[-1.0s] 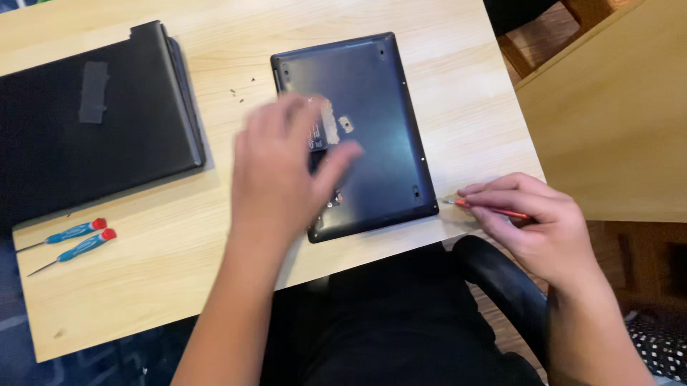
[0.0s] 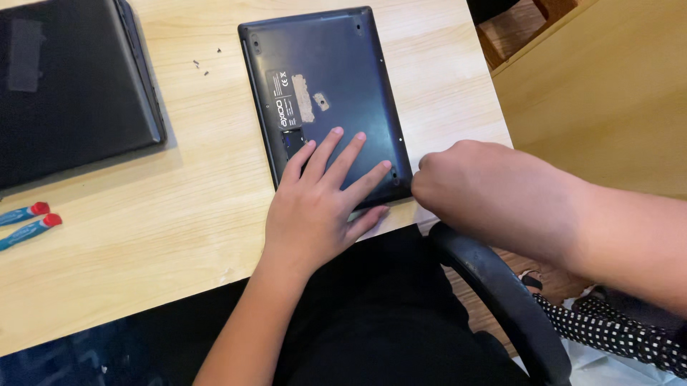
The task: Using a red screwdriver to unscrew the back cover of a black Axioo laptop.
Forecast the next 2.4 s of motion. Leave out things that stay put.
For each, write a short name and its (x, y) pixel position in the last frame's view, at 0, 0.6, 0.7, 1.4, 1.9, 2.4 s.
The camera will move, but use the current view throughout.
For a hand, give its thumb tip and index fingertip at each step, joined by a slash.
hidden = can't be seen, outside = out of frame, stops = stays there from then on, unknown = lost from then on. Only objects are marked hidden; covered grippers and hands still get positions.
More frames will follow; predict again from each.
right hand: (468, 187)/(458, 208) (436, 178)/(440, 181) (451, 174)/(430, 180) (418, 184)/(421, 168) (426, 184)/(426, 169) (430, 188)/(420, 174)

